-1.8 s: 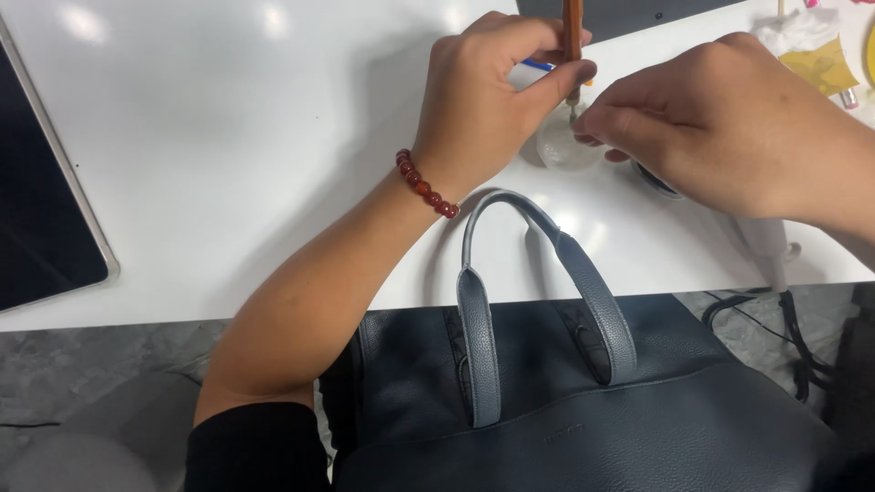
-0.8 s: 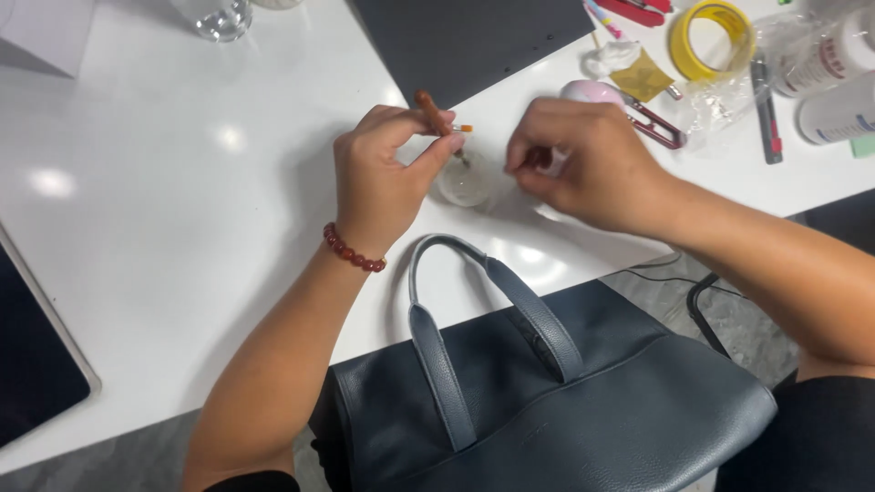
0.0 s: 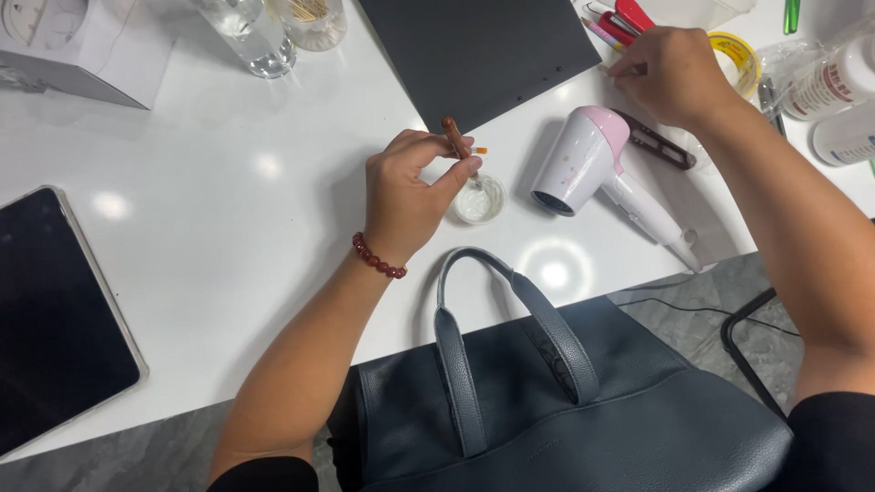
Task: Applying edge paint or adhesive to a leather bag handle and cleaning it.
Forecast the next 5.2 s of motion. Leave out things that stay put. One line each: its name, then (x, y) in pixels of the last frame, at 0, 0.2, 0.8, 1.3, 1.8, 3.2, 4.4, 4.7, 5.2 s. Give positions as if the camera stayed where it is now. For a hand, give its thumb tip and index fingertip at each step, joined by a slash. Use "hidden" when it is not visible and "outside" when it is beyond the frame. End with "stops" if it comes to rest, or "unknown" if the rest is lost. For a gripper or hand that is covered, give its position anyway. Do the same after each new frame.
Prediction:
small clear plastic cup of white paste: (477, 200) (477, 200) (476, 200) (478, 211) (475, 215) (476, 229) (471, 256) (474, 254) (472, 263)
wooden-handled metal applicator tool: (459, 146) (462, 149) (509, 164) (521, 198) (544, 200) (564, 262) (569, 269) (541, 294) (535, 297)
left hand: (477, 160)/(472, 150) (476, 162)/(471, 151) (486, 209)/(477, 162) (473, 246)/(468, 139) (458, 237)/(469, 191) (476, 238)/(458, 217) (485, 253)/(444, 227) (489, 253)/(453, 214) (489, 253)/(453, 220)
right hand: (622, 82)/(618, 74) (624, 87)/(620, 70) (485, 178)/(488, 162) (510, 195)/(511, 189) (534, 200)/(538, 197) (607, 304)/(612, 286) (633, 340)/(642, 314) (610, 339)/(611, 319) (617, 338)/(612, 311)

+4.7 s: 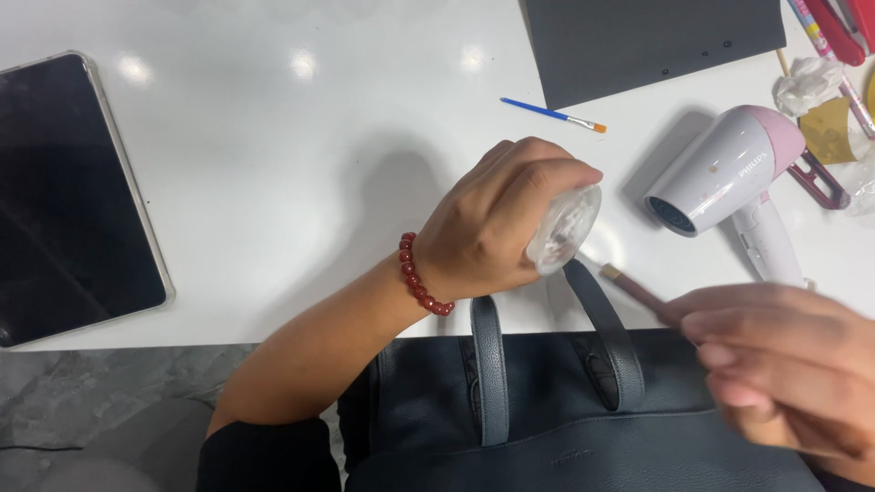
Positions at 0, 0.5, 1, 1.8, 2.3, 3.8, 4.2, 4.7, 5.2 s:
small clear plastic cup of white paste: (565, 228) (560, 237) (566, 234) (563, 246) (559, 254) (565, 239) (560, 238) (571, 243) (575, 241)
wooden-handled metal applicator tool: (643, 297) (639, 299) (645, 284) (635, 327) (620, 342) (672, 272) (664, 300) (671, 291) (652, 292)
left hand: (593, 234)/(587, 178) (595, 234)/(583, 185) (599, 238)/(589, 190) (603, 258)/(586, 202) (605, 268)/(588, 213) (606, 257)/(590, 200) (604, 278)/(584, 189) (603, 286)/(592, 193) (601, 296)/(601, 193)
right hand: (716, 370)/(730, 349) (732, 374)/(742, 344) (707, 360)/(723, 336) (702, 422)/(711, 386) (667, 439)/(691, 410) (739, 373)/(747, 345) (705, 391)/(734, 364) (697, 423)/(721, 390) (706, 400)/(731, 372)

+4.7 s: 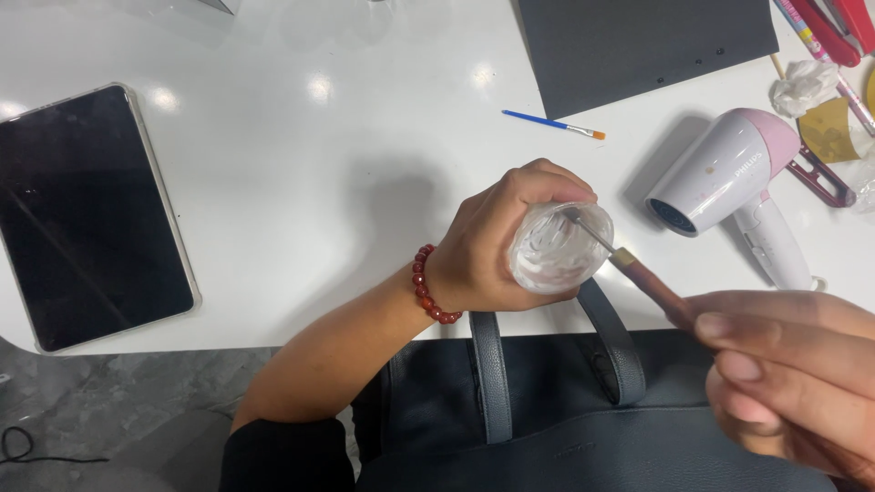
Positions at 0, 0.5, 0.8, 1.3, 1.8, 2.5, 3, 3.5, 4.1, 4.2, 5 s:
small clear plastic cup of white paste: (559, 246) (563, 244) (555, 249) (560, 247) (560, 245) (565, 244) (555, 261) (561, 259) (550, 259) (553, 256) (547, 268)
wooden-handled metal applicator tool: (654, 287) (638, 290) (615, 311) (622, 322) (613, 309) (633, 316) (616, 337) (622, 337) (651, 326) (635, 334) (605, 359)
left hand: (593, 287)/(575, 198) (592, 296)/(584, 197) (590, 298)/(595, 211) (595, 285)/(597, 209) (595, 259)/(596, 209) (595, 247)/(594, 203) (593, 265)/(588, 219) (591, 253)/(587, 211) (584, 251)/(575, 213) (583, 245)/(574, 210) (585, 255)/(566, 225)
right hand: (685, 414)/(702, 379) (695, 393)/(716, 364) (703, 378)/(715, 339) (688, 396)/(706, 374) (684, 399)/(697, 373) (680, 396)/(704, 372) (667, 435)/(691, 408) (654, 427)/(680, 403) (675, 420)/(686, 401) (665, 415)/(682, 401) (649, 427)/(645, 398)

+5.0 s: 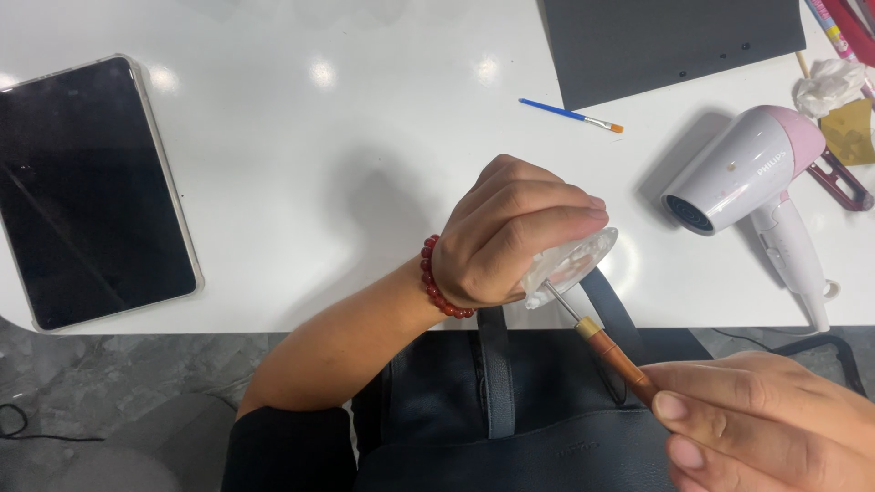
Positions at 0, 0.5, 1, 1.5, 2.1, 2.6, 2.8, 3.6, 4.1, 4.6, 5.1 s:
small clear plastic cup of white paste: (567, 265) (574, 280) (574, 283) (579, 274) (594, 275) (588, 265) (589, 250) (581, 252) (570, 269) stops
wooden-handled metal applicator tool: (621, 362) (615, 379) (623, 368) (645, 364) (638, 390) (668, 358) (636, 378) (655, 329) (625, 369) (628, 367) (632, 346)
left hand: (609, 253)/(592, 222) (615, 269)/(602, 233) (618, 305)/(612, 236) (613, 314)/(601, 224) (617, 322)/(606, 227) (618, 306)/(603, 220) (623, 248)/(591, 224) (618, 247)/(570, 234) (618, 254)/(573, 236) (612, 237)/(572, 231) (622, 253)/(564, 246)
right hand: (663, 436)/(662, 406) (663, 446)/(654, 406) (675, 444)/(667, 405) (694, 432)/(700, 414) (686, 450)/(678, 405) (725, 440)/(724, 413) (682, 432)/(683, 407) (782, 404)/(775, 375) (688, 438)/(699, 406) (670, 428)/(668, 382) (675, 438)/(697, 426)

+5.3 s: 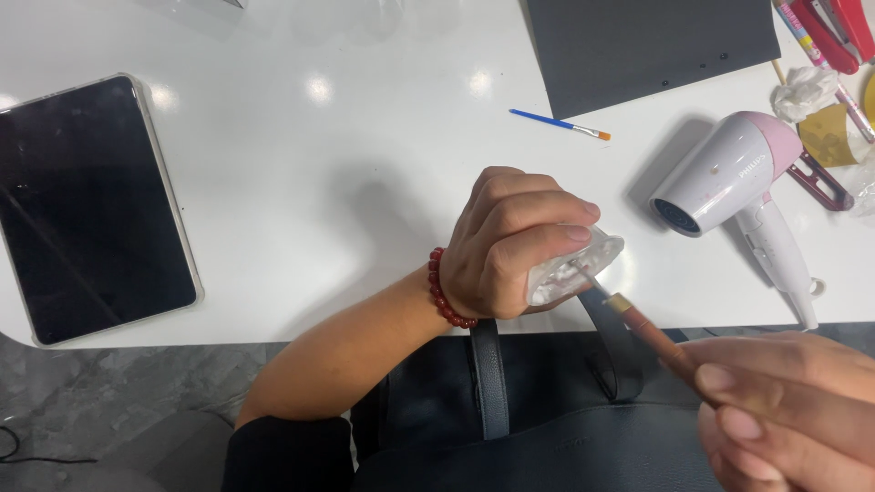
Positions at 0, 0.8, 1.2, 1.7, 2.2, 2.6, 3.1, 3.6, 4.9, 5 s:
wooden-handled metal applicator tool: (655, 339) (648, 349) (648, 343) (636, 355) (610, 362) (654, 330) (646, 323) (628, 338) (675, 324) (658, 339)
left hand: (616, 260)/(574, 236) (610, 256)/(578, 241) (616, 260)/(577, 235) (607, 261)/(571, 237) (606, 253)/(576, 241) (613, 242)/(577, 230) (612, 255)/(569, 225) (604, 261)/(563, 222) (602, 235)/(559, 219) (602, 233)/(559, 219)
right hand: (698, 439)/(724, 420) (727, 427)/(728, 391) (748, 429)/(750, 393) (701, 442)/(698, 416) (670, 428)/(690, 420) (689, 423)/(716, 410) (723, 410)/(725, 384) (678, 413)/(694, 404) (820, 410)/(787, 362) (796, 418)/(777, 375)

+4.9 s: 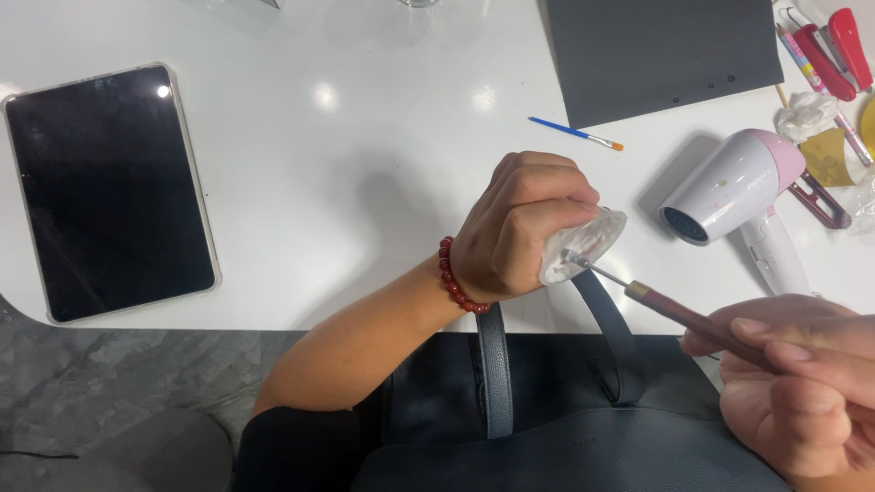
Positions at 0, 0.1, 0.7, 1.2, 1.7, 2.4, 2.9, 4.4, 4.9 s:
small clear plastic cup of white paste: (581, 245) (580, 246) (575, 240) (577, 237) (568, 250) (579, 263) (569, 249) (573, 230) (577, 227)
wooden-handled metal applicator tool: (684, 316) (669, 328) (668, 328) (683, 310) (623, 356) (636, 364) (641, 352) (679, 324) (746, 281)
left hand: (614, 230)/(580, 208) (615, 229)/(580, 209) (615, 227)/(574, 200) (612, 223)/(574, 199) (603, 221)/(563, 223) (616, 245)/(580, 234) (607, 234)/(571, 213) (611, 215)/(569, 191) (616, 219)/(575, 186)
right hand: (822, 394)/(790, 349) (802, 398)/(783, 359) (740, 395)/(754, 362) (783, 401)/(797, 365) (666, 411)/(682, 406) (690, 419)/(676, 388) (692, 431)/(703, 412) (764, 384)/(756, 361) outside/(849, 340)

